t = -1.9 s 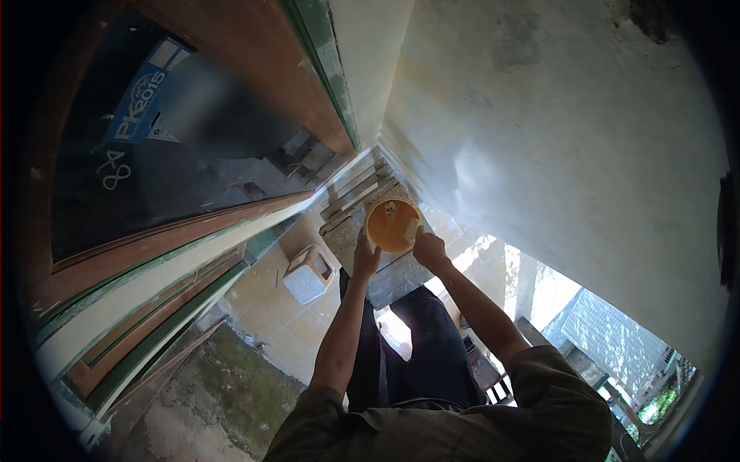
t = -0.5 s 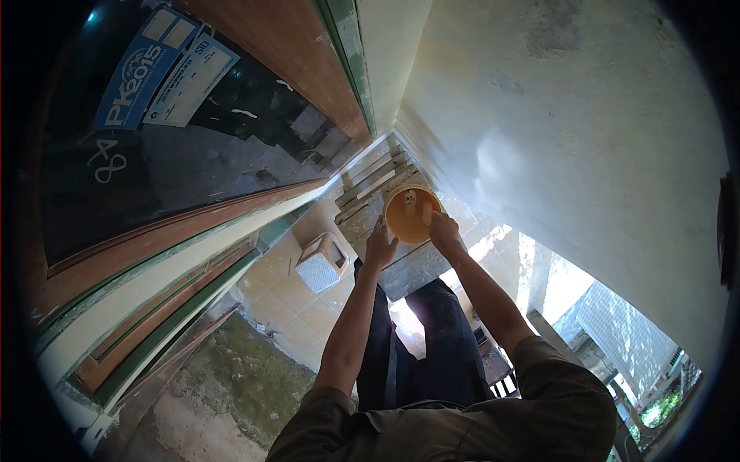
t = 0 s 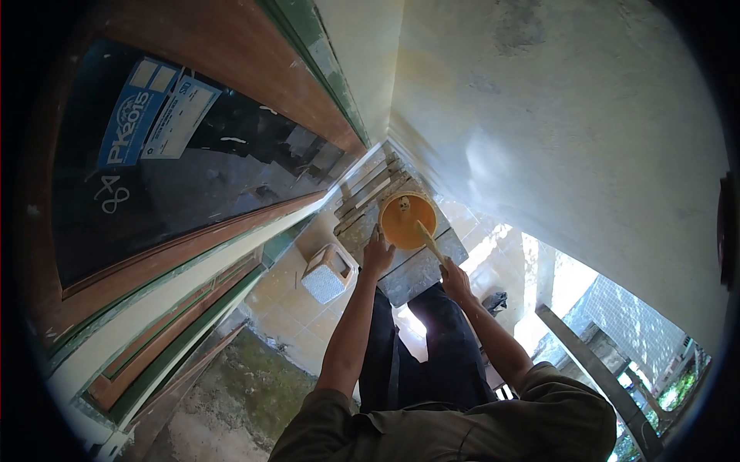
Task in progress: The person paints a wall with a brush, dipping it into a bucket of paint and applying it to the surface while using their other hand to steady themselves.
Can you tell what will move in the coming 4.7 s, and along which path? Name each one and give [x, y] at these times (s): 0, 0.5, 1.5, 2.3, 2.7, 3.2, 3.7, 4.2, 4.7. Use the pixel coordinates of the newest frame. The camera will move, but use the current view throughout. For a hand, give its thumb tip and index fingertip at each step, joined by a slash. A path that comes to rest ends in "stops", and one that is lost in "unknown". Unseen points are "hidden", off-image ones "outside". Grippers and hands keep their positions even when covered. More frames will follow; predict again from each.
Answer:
wide paintbrush: [430, 243] [429, 245] [429, 247] [430, 245] [431, 247] [432, 244] [520, 292] hidden hidden
left hand: [394, 246]/[378, 224] [394, 245]/[379, 223] [394, 244]/[379, 223] [394, 242]/[381, 226] [394, 243]/[380, 226] [391, 243]/[371, 224] [409, 216]/[430, 226] unknown
right hand: [442, 268]/[443, 261] [440, 269]/[443, 262] [438, 271]/[441, 265] [439, 271]/[442, 265] [439, 272]/[442, 265] [438, 264]/[441, 266] [517, 333]/[510, 321] unknown

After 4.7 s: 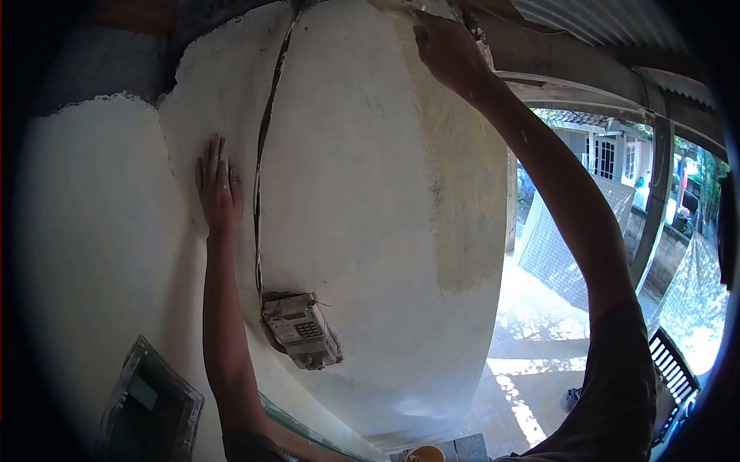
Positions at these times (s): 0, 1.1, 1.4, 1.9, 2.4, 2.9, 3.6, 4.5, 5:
wide paintbrush: [399, 8] [380, 6] [391, 73] [434, 282] [404, 91] [432, 196] [451, 306] hidden hidden
left hand: [231, 168]/[223, 139] [228, 169]/[223, 141] [229, 170]/[224, 141] [321, 203]/[329, 175] [350, 190]/[343, 158] stops
right hand: [417, 31]/[413, 14] [399, 23]/[404, 17] [416, 97]/[416, 90] [459, 291]/[454, 281] [434, 84]/[422, 70] [415, 14]/[422, 6] [468, 322]/[464, 308] [425, 5]/outside [414, 61]/[419, 53]

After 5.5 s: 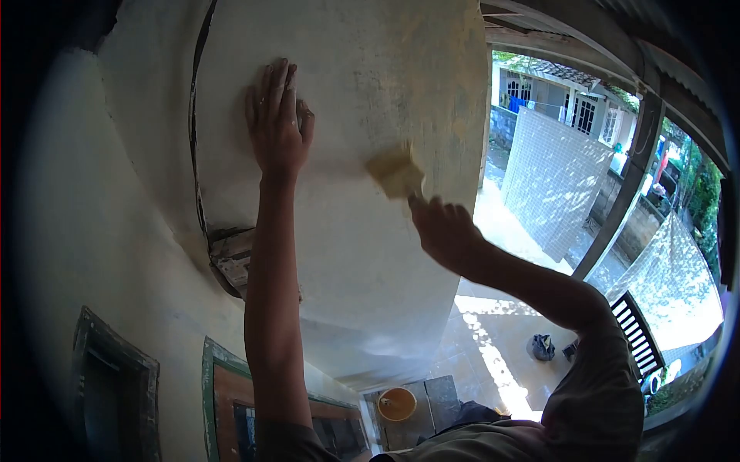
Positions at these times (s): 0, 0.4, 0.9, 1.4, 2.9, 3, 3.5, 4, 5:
wide paintbrush: [402, 180] [407, 174] [396, 65] outside hidden hidden hidden outside [414, 231]
right hand: [425, 215]/[413, 192] [440, 175]/[435, 167] unknown

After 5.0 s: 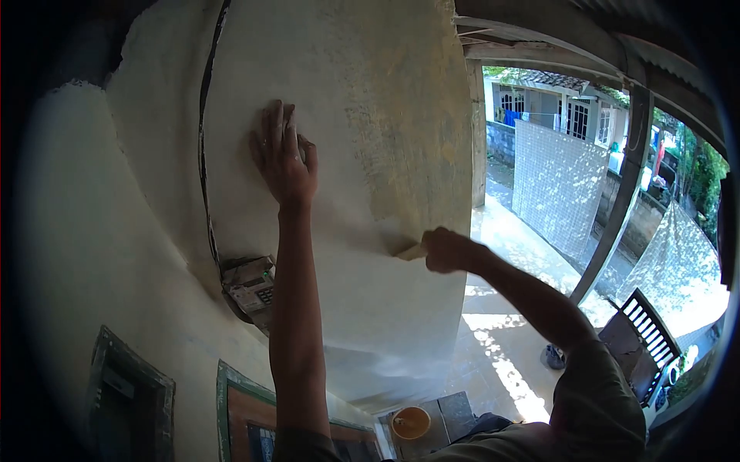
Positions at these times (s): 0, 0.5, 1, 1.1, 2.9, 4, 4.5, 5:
wide paintbrush: [413, 252] [402, 156] [382, 38] [378, 17] hidden [418, 369] [415, 403] [414, 416]

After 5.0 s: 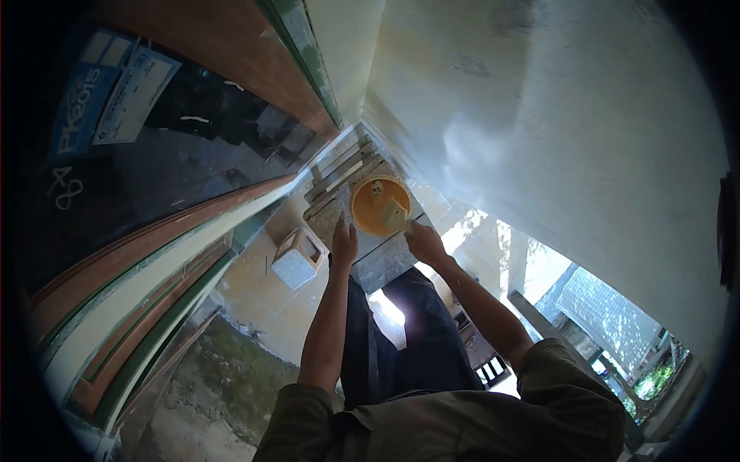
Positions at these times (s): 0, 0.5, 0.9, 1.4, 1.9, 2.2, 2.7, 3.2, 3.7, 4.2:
wide paintbrush: [397, 218] [370, 206] [368, 202] [368, 203] [381, 219] [401, 230] [398, 227] [401, 229] stops
right hand: [407, 236]/[409, 223] [375, 219]/[376, 210] [373, 213]/[372, 208] [372, 212]/[369, 204] [390, 232]/[392, 222] [410, 253]/[412, 245] [404, 255]/[407, 246] [405, 256]/[409, 246] [405, 258]/[409, 249] [407, 255]/[411, 258]

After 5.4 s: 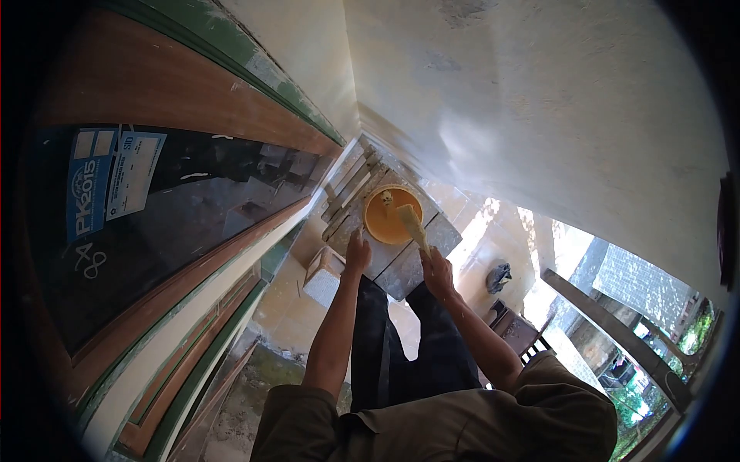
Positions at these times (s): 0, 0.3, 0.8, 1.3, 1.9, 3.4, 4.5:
wide paintbrush: [415, 229] [415, 234] [414, 237] [413, 234] [430, 257] hidden hidden
left hand: [365, 240]/[359, 225] [365, 240]/[359, 226] [365, 240]/[359, 227] [366, 240]/[358, 227] [345, 240]/[338, 223] unknown
right hand: [422, 254]/[426, 256] [422, 257]/[426, 259] [423, 259]/[427, 259] [422, 256]/[428, 257] [440, 281]/[438, 279] unknown

